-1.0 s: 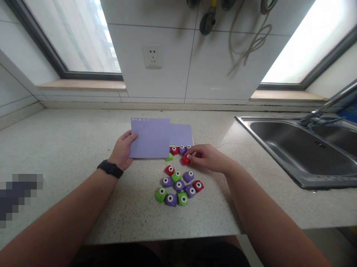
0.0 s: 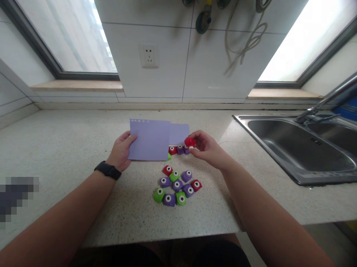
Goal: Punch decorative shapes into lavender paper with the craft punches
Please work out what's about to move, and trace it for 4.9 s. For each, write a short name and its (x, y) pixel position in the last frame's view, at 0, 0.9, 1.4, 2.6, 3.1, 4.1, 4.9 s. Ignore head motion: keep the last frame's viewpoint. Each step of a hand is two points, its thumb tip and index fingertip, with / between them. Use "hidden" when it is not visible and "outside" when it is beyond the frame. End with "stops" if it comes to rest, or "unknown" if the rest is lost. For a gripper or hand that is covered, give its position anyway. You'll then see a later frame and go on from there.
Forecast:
lavender paper sheet with punched edge: (150, 140) (164, 146) (167, 146) (159, 165) (159, 166) (157, 167) (155, 170)
red craft punch: (190, 142) (195, 136) (199, 133) (189, 147) (188, 147) (185, 150) (180, 158)
left hand: (139, 136)/(138, 133) (152, 142)/(152, 138) (151, 141)/(154, 137) (154, 141)/(156, 140) (155, 141)/(156, 140) (155, 140)/(156, 141) (160, 144)/(160, 146)
right hand: (188, 151)/(191, 141) (195, 139)/(195, 129) (197, 143)/(202, 129) (189, 155)/(189, 143) (187, 156)/(187, 143) (185, 159)/(184, 146) (180, 167)/(179, 153)

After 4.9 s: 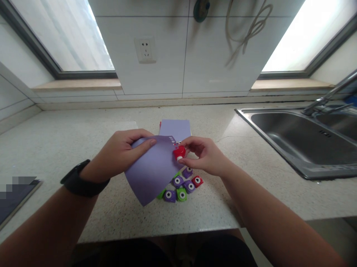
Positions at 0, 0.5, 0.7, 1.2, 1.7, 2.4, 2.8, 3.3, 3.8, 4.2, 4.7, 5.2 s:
red craft punch: (179, 154) (181, 155) (181, 155) (181, 155) (182, 159) (185, 159) stops
left hand: (157, 140)/(159, 143) (157, 143)/(160, 146) (158, 144)/(160, 147) (158, 144)/(158, 147) (159, 144)/(158, 148) (159, 145)/(159, 149) (159, 145)/(160, 150) (159, 147)/(159, 149) stops
right hand: (179, 163)/(178, 149) (181, 168)/(183, 154) (179, 167)/(179, 154) (179, 167)/(175, 151) (181, 170)/(178, 157) (181, 170)/(183, 158) (182, 170)/(185, 159) stops

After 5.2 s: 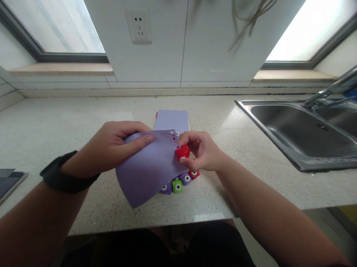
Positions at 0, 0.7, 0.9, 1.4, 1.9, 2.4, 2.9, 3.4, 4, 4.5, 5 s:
red craft punch: (182, 153) (182, 152) (182, 153) (183, 155) (184, 154) (182, 154) (183, 157) (182, 157) (179, 160) (180, 158) (178, 154)
right hand: (179, 164)/(181, 152) (178, 165)/(180, 151) (179, 166)/(181, 152) (179, 167)/(183, 155) (180, 166)/(183, 153) (180, 167)/(183, 154) (180, 169)/(184, 156) (179, 170)/(181, 157) (176, 174)/(181, 161) (176, 171)/(181, 160) (178, 168)/(176, 154)

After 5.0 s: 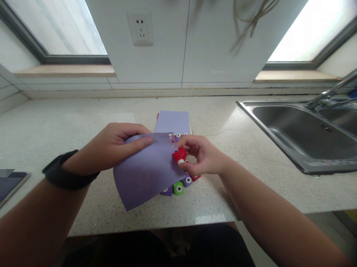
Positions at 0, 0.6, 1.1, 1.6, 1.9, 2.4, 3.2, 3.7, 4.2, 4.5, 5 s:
lavender paper sheet with punched edge: (147, 167) (149, 164) (153, 154) (158, 145) (157, 143) (148, 143) (139, 140) (138, 141) (141, 143) (140, 143) (141, 140)
red craft punch: (180, 155) (187, 140) (188, 145) (186, 150) (185, 149) (181, 149) (173, 146) stops
left hand: (152, 142)/(153, 143) (150, 133)/(150, 139) (146, 129)/(148, 133) (144, 133)/(148, 132) (143, 134)/(145, 131) (130, 140)/(133, 135) (126, 139)/(128, 131) stops
right hand: (179, 169)/(177, 155) (186, 141)/(183, 138) (185, 148)/(187, 150) (184, 153)/(183, 154) (182, 152)/(179, 152) (184, 146)/(179, 142) (185, 150)/(177, 143) (187, 143)/(180, 144) (185, 146)/(180, 145) (178, 149)/(175, 151) (171, 156)/(164, 158)

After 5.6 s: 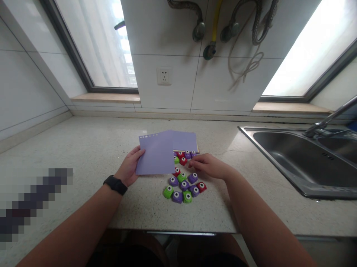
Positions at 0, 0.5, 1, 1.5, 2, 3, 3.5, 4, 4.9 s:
lavender paper sheet with punched edge: (156, 154) (157, 154) (157, 154) (157, 155) (161, 154) (167, 150) (180, 161) (178, 163) (169, 160)
purple craft punch: (193, 177) (192, 178) (192, 170) (191, 167) (193, 166) (192, 159) (197, 156) (197, 157) (194, 155)
left hand: (147, 152)/(148, 146) (147, 152)/(149, 147) (147, 151)/(148, 147) (148, 151)/(148, 147) (150, 152)/(151, 147) (153, 157)/(158, 146) (138, 144)/(161, 150) (165, 159)/(170, 153) (160, 162)/(163, 155)
right hand: (190, 164)/(190, 171) (192, 181)/(192, 174) (192, 170)/(195, 168) (193, 166)/(187, 163) (192, 167)/(195, 166) (194, 168)/(193, 139) (195, 166)/(195, 149) (195, 168)/(194, 150) (192, 162)/(193, 149)

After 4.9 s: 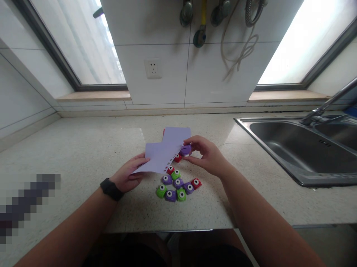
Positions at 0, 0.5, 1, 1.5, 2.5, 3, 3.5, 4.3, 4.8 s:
lavender paper sheet with punched edge: (160, 158) (159, 158) (159, 158) (158, 158) (158, 164) (158, 163) (156, 165) (156, 160) (159, 169)
purple craft punch: (186, 151) (185, 153) (184, 154) (184, 153) (182, 155) (181, 156) (182, 159) (182, 157) (182, 162)
left hand: (151, 160)/(156, 153) (151, 160)/(155, 153) (151, 160)/(155, 153) (151, 160)/(155, 153) (152, 161)/(157, 156) (153, 160)/(158, 157) (151, 160)/(154, 162) (126, 148)/(155, 151) (144, 161)/(156, 152)
right hand: (184, 159)/(184, 144) (185, 160)/(182, 151) (185, 160)/(181, 152) (184, 159)/(181, 151) (182, 161)/(178, 153) (182, 161)/(177, 153) (182, 164)/(178, 156) (180, 164)/(179, 155) (181, 167)/(181, 161)

